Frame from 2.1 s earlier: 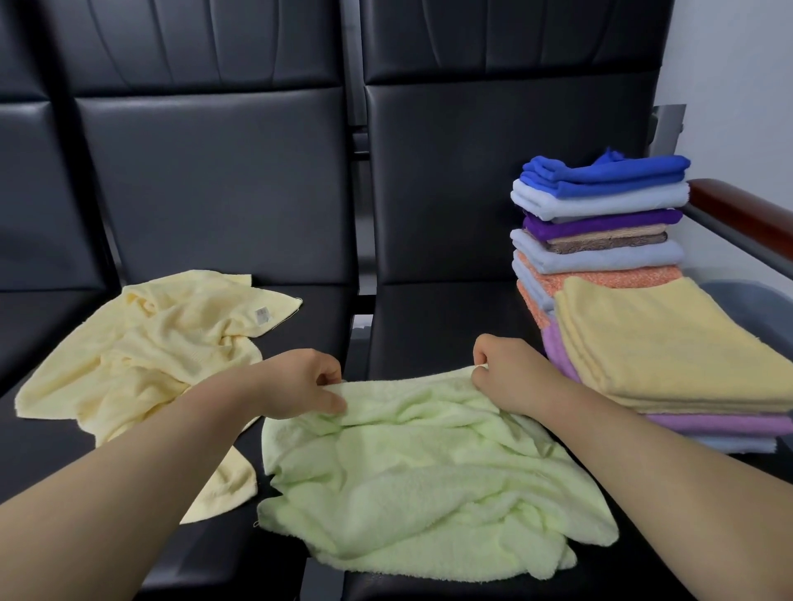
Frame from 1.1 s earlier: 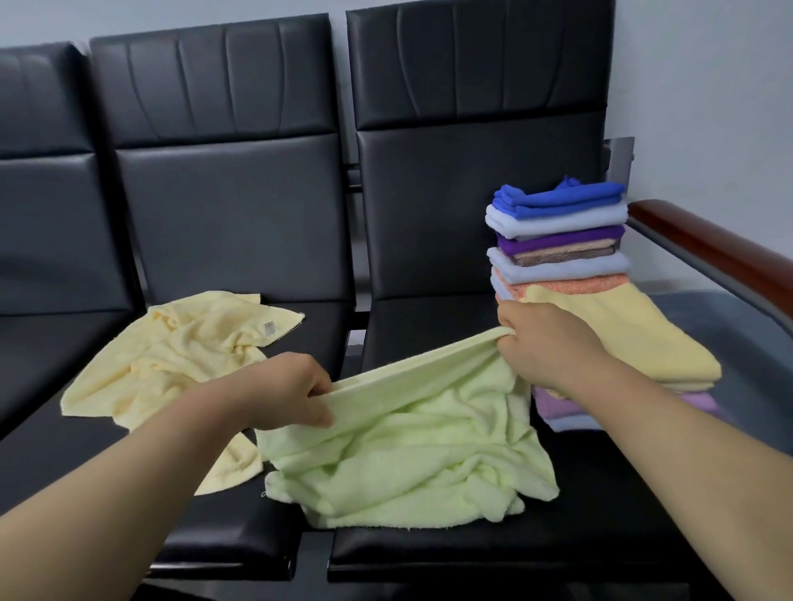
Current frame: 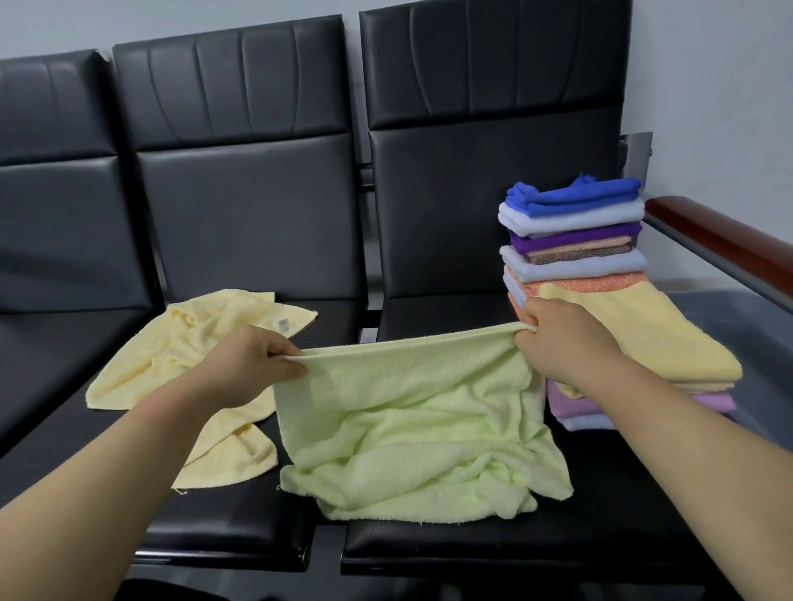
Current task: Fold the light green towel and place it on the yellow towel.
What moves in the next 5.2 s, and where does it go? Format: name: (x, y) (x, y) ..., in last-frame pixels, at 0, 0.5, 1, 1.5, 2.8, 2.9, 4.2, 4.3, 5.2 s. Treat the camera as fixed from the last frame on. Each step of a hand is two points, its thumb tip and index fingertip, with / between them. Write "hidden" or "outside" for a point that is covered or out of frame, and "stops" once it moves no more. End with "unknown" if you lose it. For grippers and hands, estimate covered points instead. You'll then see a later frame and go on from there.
light green towel: (421, 429) (413, 411) (379, 233) (385, 416) (396, 393) (395, 392) (457, 388) (457, 388) (432, 442)
left hand: (300, 368)/(305, 369) (278, 335)/(277, 340) (223, 216)/(232, 217) (247, 379)/(251, 396) (297, 339)/(286, 333) (302, 341)/(284, 325) (417, 462)/(439, 435) (400, 470)/(432, 441) (363, 395)/(372, 400)
right hand: (529, 330)/(539, 335) (498, 308)/(495, 299) (516, 184)/(514, 204) (491, 381)/(491, 395) (482, 336)/(492, 329) (474, 334)/(491, 325) (483, 425)/(477, 433) (475, 429)/(475, 439) (471, 402)/(468, 410)

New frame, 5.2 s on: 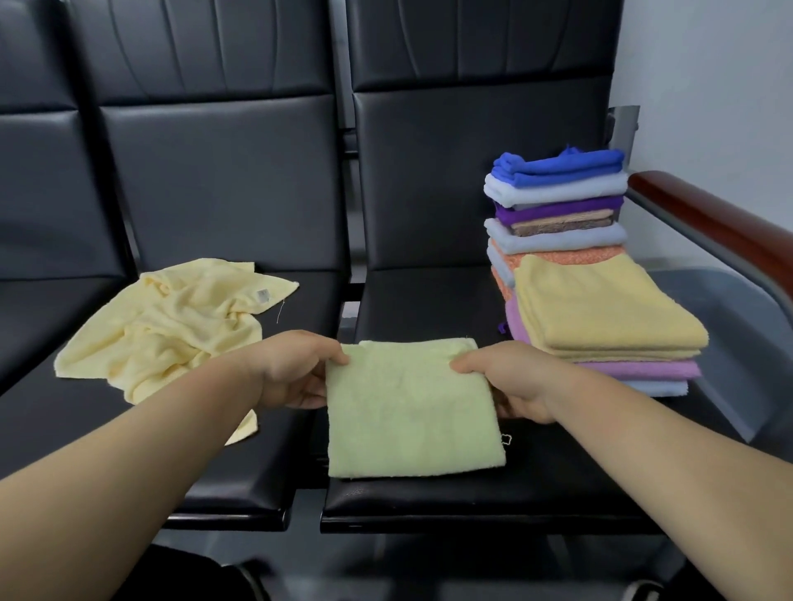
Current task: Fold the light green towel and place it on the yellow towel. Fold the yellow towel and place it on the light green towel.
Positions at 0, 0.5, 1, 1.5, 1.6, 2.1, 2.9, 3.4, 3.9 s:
light green towel: (413, 409) (419, 395) (414, 397) (509, 298) (544, 292) (550, 309) (566, 292) stops
yellow towel: (192, 341) (192, 341) (192, 341) (192, 341) (192, 341) (192, 341) (206, 355) (202, 352) (210, 331)
left hand: (344, 362)/(353, 367) (362, 329)/(359, 343) (364, 347)/(358, 361) (454, 243)/(458, 255) (491, 243)/(496, 251) (518, 260)/(501, 272) (185, 355)/(175, 340) (207, 371)/(204, 369) (211, 318)/(212, 313)
right hand: (451, 369)/(448, 377) (468, 332)/(472, 342) (453, 351)/(465, 364) (572, 227)/(584, 237) (609, 223)/(621, 236) (618, 252)/(636, 250) (251, 366)/(258, 352) (242, 329)/(250, 337) (268, 315)/(282, 319)

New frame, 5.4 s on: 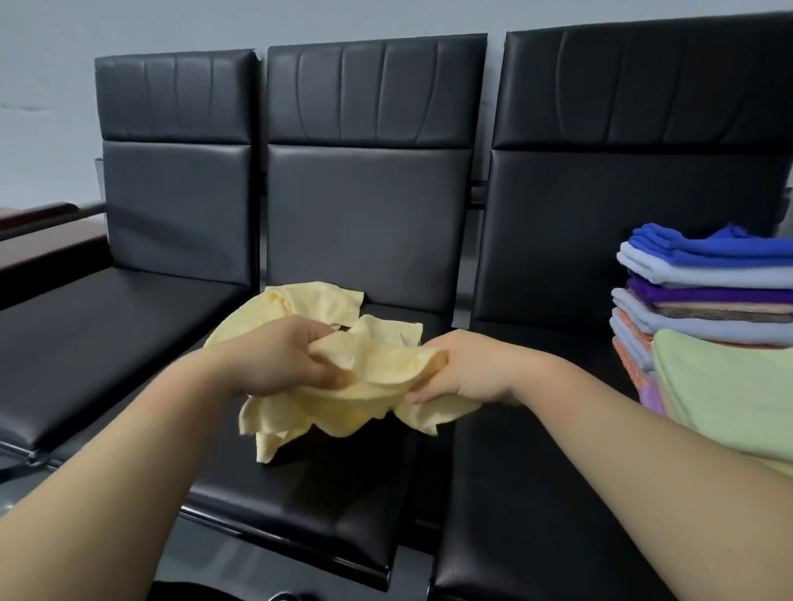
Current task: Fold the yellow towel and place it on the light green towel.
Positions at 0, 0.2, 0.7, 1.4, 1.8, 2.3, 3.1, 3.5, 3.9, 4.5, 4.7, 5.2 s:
yellow towel: (359, 378) (353, 406) (346, 391) (509, 309) (740, 290) (775, 322) (734, 337) (701, 307) (586, 310) (565, 439) (544, 456) (563, 516)
left hand: (344, 382)/(337, 374) (321, 465)/(323, 438) (327, 388)/(338, 385) (443, 231)/(447, 215) (542, 109)/(574, 105) (562, 98)/(587, 98) (553, 219)/(559, 191) (539, 180)/(556, 153) (482, 206)/(469, 185) (474, 444)/(478, 412) (490, 449)/(468, 421) (483, 432)/(480, 440)
right hand: (406, 404)/(408, 389) (403, 452)/(404, 439) (381, 421)/(386, 410) (521, 286)/(527, 270) (654, 253)/(634, 217) (695, 233)/(702, 212) (683, 208)/(661, 198) (672, 272)/(662, 244) (656, 191)/(660, 203) (572, 451)/(589, 435) (557, 436)/(576, 446) (549, 465)/(553, 459)

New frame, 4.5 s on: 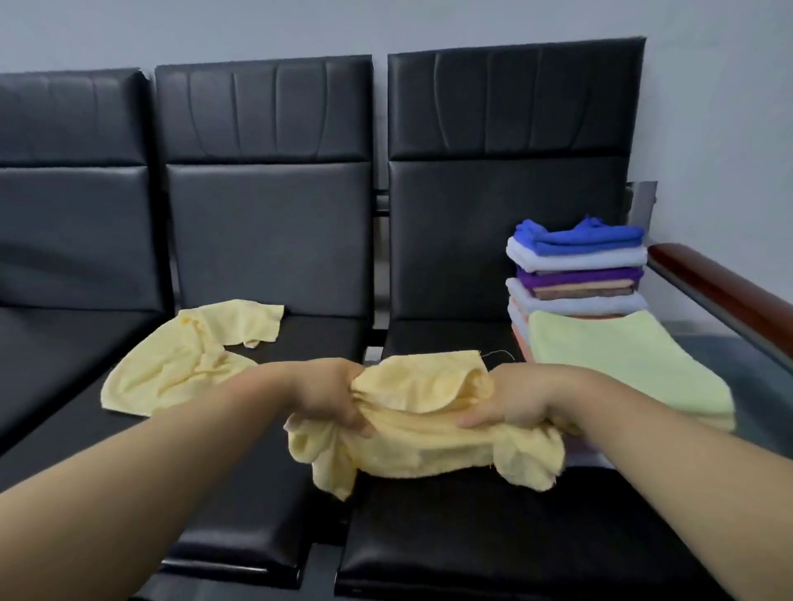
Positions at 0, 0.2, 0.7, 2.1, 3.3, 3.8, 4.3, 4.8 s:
yellow towel: (421, 419) (423, 441) (439, 496) (439, 491) (438, 477) (393, 313) (370, 366) (365, 458)
left hand: (369, 437)/(376, 408) (392, 440)/(377, 418) (386, 425)/(387, 433) (404, 395)/(396, 390) (290, 371)/(285, 372) (256, 228)/(269, 228) (242, 343)/(242, 350) (249, 415)/(252, 422)
right hand: (448, 429)/(475, 413) (449, 419)/(468, 425) (442, 445)/(451, 439) (477, 403)/(484, 399) (523, 362)/(521, 364) (510, 239)/(506, 243) (485, 358)/(492, 365) (473, 433)/(470, 437)

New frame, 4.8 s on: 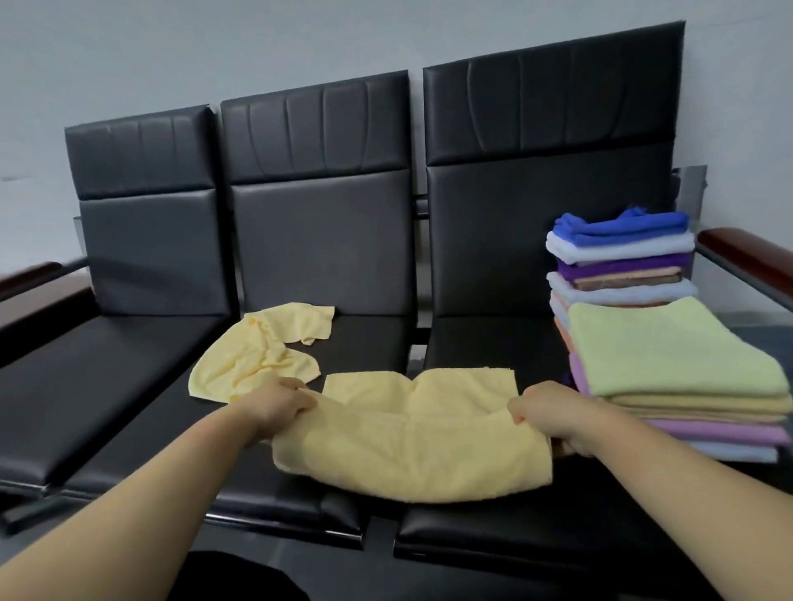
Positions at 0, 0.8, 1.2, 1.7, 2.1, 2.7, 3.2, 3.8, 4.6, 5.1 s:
yellow towel: (415, 436) (424, 430) (424, 427) (438, 428) (495, 413) (485, 404) (472, 391) (459, 434) (457, 428) (539, 342)
left hand: (313, 398)/(315, 404) (329, 367)/(326, 368) (332, 370)/(327, 373) (437, 390)/(427, 396) (484, 406)/(474, 380) (455, 478)/(469, 458) (430, 395)/(427, 396) (398, 382)/(403, 389) (405, 385)/(397, 377) (481, 296)/(481, 287)
right hand: (517, 414)/(514, 419) (501, 361)/(508, 361) (500, 364)/(513, 354) (501, 390)/(502, 400) (530, 438)/(533, 448) (506, 433)/(514, 447) (530, 406)/(543, 420) (505, 377)/(508, 390) (492, 382)/(500, 383) (611, 281)/(616, 284)

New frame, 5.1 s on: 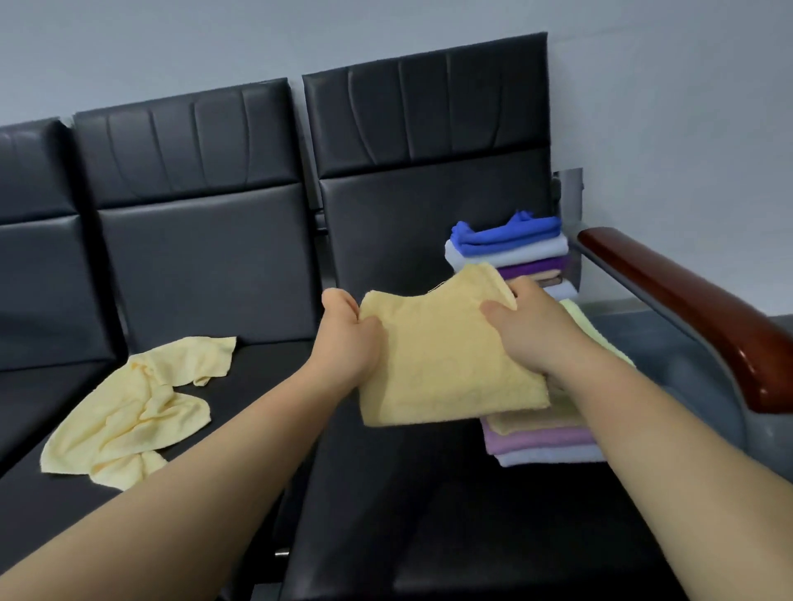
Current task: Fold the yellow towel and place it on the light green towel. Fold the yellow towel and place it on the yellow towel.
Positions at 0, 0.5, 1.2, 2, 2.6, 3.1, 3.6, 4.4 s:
yellow towel: (446, 353) (521, 359) (572, 335) stops
yellow towel: (134, 409) (134, 409) (134, 409) (209, 425) (309, 432) (333, 443) (335, 443) (345, 432)
left hand: (359, 322)/(357, 312) (477, 324)/(464, 319) (257, 401)/(242, 390) (220, 454)/(220, 456) (313, 400)/(303, 413) (348, 393)/(342, 415) (328, 426)/(315, 433) (316, 389)/(310, 409)
right hand: (487, 295)/(495, 295) (577, 307)/(597, 315) (326, 409)/(331, 401) (258, 447)/(261, 452) (383, 325)/(376, 339) (361, 464)/(362, 425) (391, 409)/(385, 403) (356, 402)/(380, 417)

